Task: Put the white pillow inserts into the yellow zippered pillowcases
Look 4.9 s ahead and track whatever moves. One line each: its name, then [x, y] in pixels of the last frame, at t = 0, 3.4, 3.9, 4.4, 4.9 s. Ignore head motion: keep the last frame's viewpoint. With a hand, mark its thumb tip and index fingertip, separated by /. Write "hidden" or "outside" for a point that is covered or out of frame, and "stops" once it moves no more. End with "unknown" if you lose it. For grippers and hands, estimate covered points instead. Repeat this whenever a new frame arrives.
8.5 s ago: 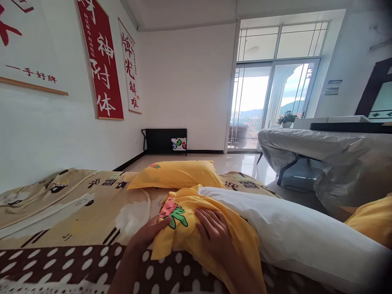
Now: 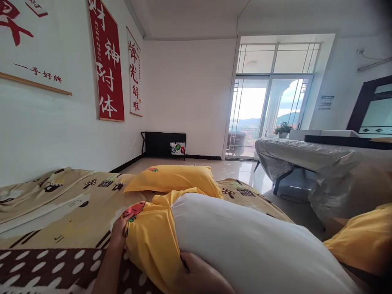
yellow pillowcase with carrot print: hidden [180, 226] [178, 226] [174, 228] [172, 230]
white pillow insert: [257, 247] [256, 245] [256, 247] [253, 252] [236, 247]
right hand: [177, 274]/[171, 270] [191, 197]/[192, 202] [191, 198]/[192, 204] [190, 202]/[191, 207] [179, 203]/[182, 203]

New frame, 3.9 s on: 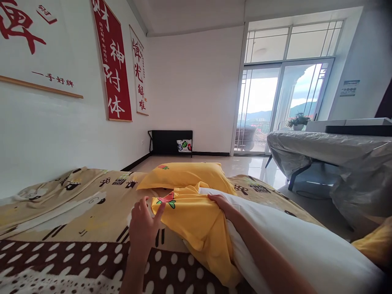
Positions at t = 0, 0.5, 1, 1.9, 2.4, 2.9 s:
yellow pillowcase with carrot print: [196, 224] [192, 226] [189, 228] [173, 229] [175, 229] [181, 228]
white pillow insert: [294, 249] [299, 258] [272, 251] [233, 225] stops
right hand: [207, 196]/[208, 201] [206, 200]/[207, 204] [194, 201]/[197, 200] [171, 194]/[173, 195] [174, 193]/[174, 192] [178, 209]/[175, 205]

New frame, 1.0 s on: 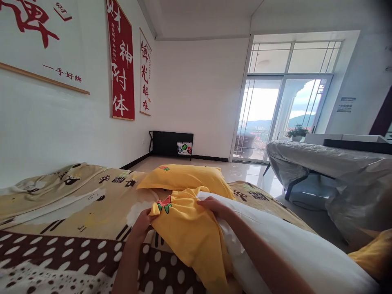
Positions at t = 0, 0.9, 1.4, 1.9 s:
yellow pillowcase with carrot print: [191, 229] [175, 229] [176, 229] [182, 229]
white pillow insert: [285, 249] [246, 224] stops
left hand: [163, 214]/[163, 210] [155, 219]/[157, 219] [152, 207]/[156, 201] [151, 207]/[155, 200]
right hand: [196, 202]/[199, 202] [173, 194]/[175, 196] [176, 193]/[176, 193] [181, 209]/[177, 205]

